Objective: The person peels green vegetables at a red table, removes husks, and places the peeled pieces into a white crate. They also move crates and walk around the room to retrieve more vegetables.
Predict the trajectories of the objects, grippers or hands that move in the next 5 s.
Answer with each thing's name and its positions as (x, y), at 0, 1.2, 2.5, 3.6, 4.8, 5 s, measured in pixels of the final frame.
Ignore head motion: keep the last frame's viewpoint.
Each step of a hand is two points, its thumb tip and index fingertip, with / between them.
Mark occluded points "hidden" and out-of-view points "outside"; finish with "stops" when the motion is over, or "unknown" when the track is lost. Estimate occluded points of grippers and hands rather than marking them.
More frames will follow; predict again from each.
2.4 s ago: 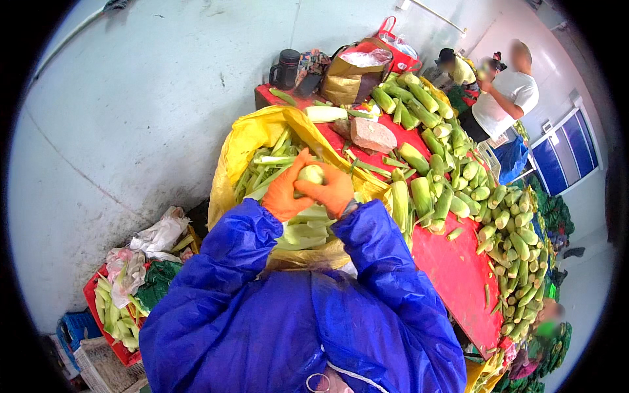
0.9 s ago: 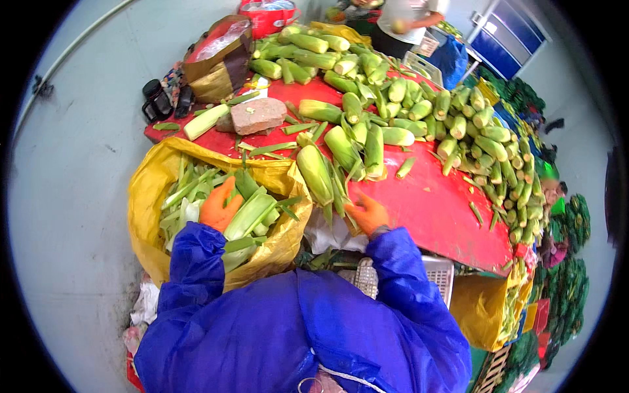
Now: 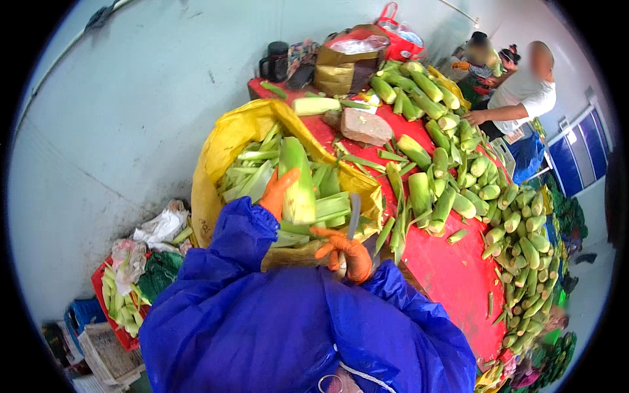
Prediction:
curved knife: (354, 218) (292, 195) (288, 185) hidden (306, 209) (293, 205)
ear of corn: (297, 184) (277, 200) (279, 197) (273, 191) (306, 213) (292, 211)
left hand: (297, 175)/(300, 160) (251, 182)/(270, 176) (265, 182)/(272, 175) (272, 199)/(265, 178) (314, 226)/(314, 204) (303, 222)/(299, 200)
right hand: (337, 234)/(322, 227) (280, 216)/(281, 191) (271, 203)/(279, 206) (303, 181)/(313, 171) (321, 221)/(318, 193) (309, 214)/(304, 189)

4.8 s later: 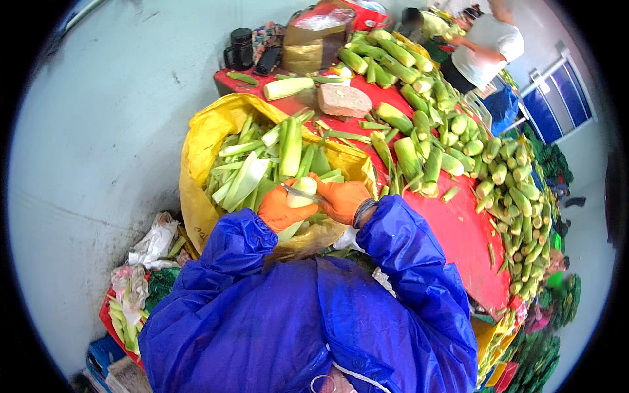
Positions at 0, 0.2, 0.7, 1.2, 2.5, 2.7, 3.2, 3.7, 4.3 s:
curved knife: (303, 194) (289, 192) (271, 198) (277, 190) (282, 192) (299, 189) (277, 198) (302, 178) (346, 186)
ear of corn: (300, 196) (284, 197) (263, 217) (270, 213) (255, 197) (264, 183) (268, 220) (267, 234) (301, 212)
left hand: (316, 209)/(310, 187) (304, 207)/(294, 185) (275, 210)/(283, 200) (282, 207)/(279, 194) (237, 173)/(252, 150) (247, 163)/(241, 139) (273, 211)/(288, 194) (271, 229)/(295, 214) (318, 225)/(328, 190)
right hand: (320, 203)/(313, 175) (307, 198)/(297, 173) (291, 194)/(271, 169) (293, 193)/(282, 164) (280, 204)/(272, 208) (277, 208)/(282, 195) (295, 198)/(279, 177) (315, 186)/(306, 166) (330, 203)/(329, 192)

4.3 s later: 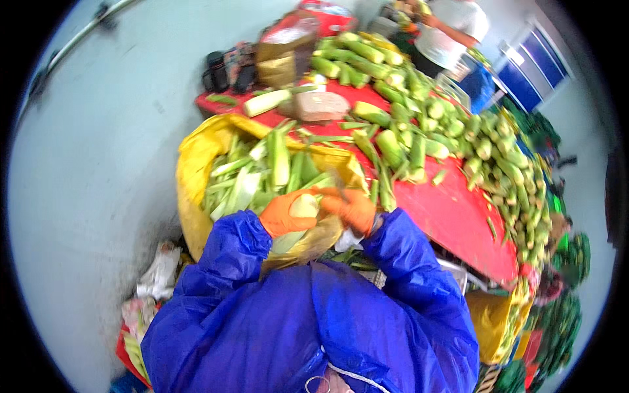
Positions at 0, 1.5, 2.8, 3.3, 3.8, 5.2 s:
curved knife: (336, 184) (408, 178) (275, 205) (244, 212) hidden (270, 166)
ear of corn: (391, 151) (386, 146) (254, 206) (250, 214) (246, 211) (254, 195)
left hand: (316, 225)/(320, 191) (336, 187)/(329, 152) (235, 194)/(252, 184) (266, 212)/(264, 196) (218, 200)/(251, 191) (266, 198)/(258, 182)
right hand: (324, 202)/(322, 193) (395, 155)/(393, 168) (277, 222)/(271, 189) (253, 212)/(243, 190) (321, 132)/(318, 140) (271, 186)/(277, 190)

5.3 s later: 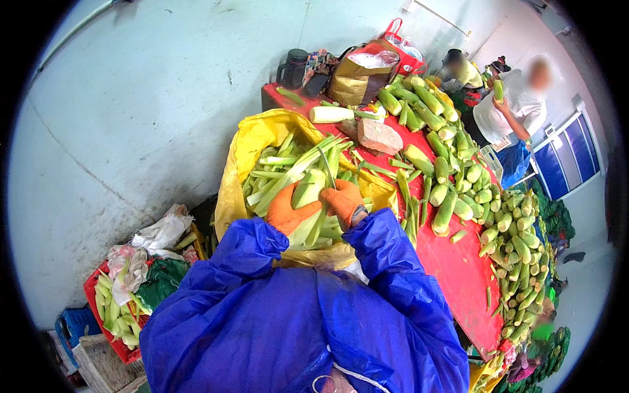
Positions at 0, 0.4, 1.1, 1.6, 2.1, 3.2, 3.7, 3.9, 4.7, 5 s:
curved knife: (328, 171) (338, 172) (363, 162) (326, 159) (345, 159) (341, 139) (369, 171) (341, 143) (398, 151) (415, 158)
ear of corn: (309, 194) (304, 186) (281, 184) (301, 191) (303, 171) (292, 162) (274, 155) (323, 153) (353, 169) (365, 176)
left hand: (317, 204)/(309, 184) (312, 190)/(300, 168) (263, 146)/(280, 145) (305, 174)/(311, 164) (310, 171)/(305, 155) (284, 155)/(299, 149) (262, 127)/(276, 127) (307, 133)/(320, 128) (334, 205)/(332, 182) (341, 214)/(346, 194)
right hand: (321, 191)/(323, 196) (322, 193)/(317, 193) (344, 170)/(347, 167) (316, 181)/(313, 181) (322, 181)/(319, 179) (318, 156)/(310, 158) (353, 183)/(347, 178) (322, 153)/(325, 146) (370, 163)/(363, 145) (399, 166)/(377, 155)

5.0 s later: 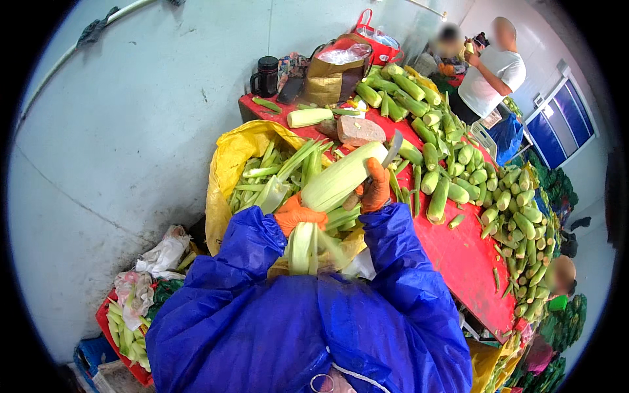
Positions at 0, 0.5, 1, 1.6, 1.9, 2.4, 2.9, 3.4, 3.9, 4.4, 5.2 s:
curved knife: (391, 151) (333, 205) (413, 220) (413, 257) (353, 220) (383, 181) (379, 290) (388, 254) (394, 222) (398, 194) (289, 215)
ear of corn: (343, 177) (320, 195) (387, 206) (385, 219) (356, 212) (303, 219) (369, 238) (420, 327) hidden hidden hidden
ear of corn: (438, 198) (438, 198) (438, 198) (438, 198) (438, 198) (438, 198) (438, 198) (438, 198) (436, 198) (391, 185) (286, 206)
left hand: (324, 219)/(328, 197) (322, 225)/(331, 206) (341, 219)/(362, 170) (390, 239)/(394, 211) (366, 233)/(362, 205) (298, 191)/(300, 184) (354, 189)/(370, 207) (361, 204)/(366, 212) (336, 197)/(339, 201) (348, 178)/(351, 174) (292, 205)/(283, 187)
right hand: (374, 162)/(353, 154) (324, 227)/(318, 177) (416, 207)/(396, 207) (396, 262)/(382, 251) (375, 226)/(375, 197) (372, 194)/(359, 187) (387, 251)/(364, 251) (433, 326)/(422, 322) (426, 207)/(429, 213) (388, 203)/(379, 204) (315, 210)/(292, 176)

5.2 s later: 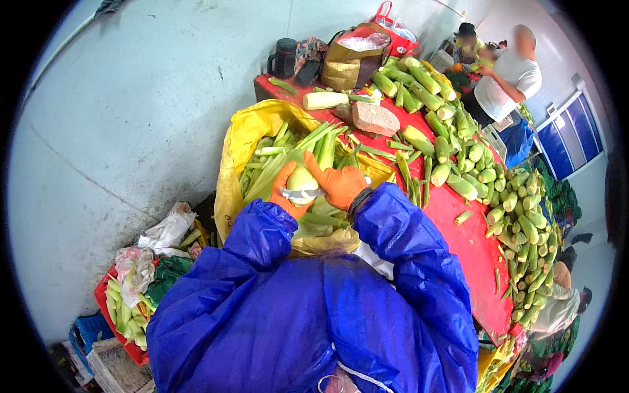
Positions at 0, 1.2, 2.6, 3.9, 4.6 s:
curved knife: (303, 194) hidden (347, 160) hidden (424, 205)
left hand: (306, 183)/(298, 165) (291, 180)/(313, 181) (307, 181)/(307, 172) (384, 189)/(383, 182) (334, 178)/(333, 174)
right hand: (328, 190)/(308, 154) (359, 141)/(357, 146) (336, 188)/(333, 190) (456, 260)/(452, 261) (436, 183)/(427, 189)

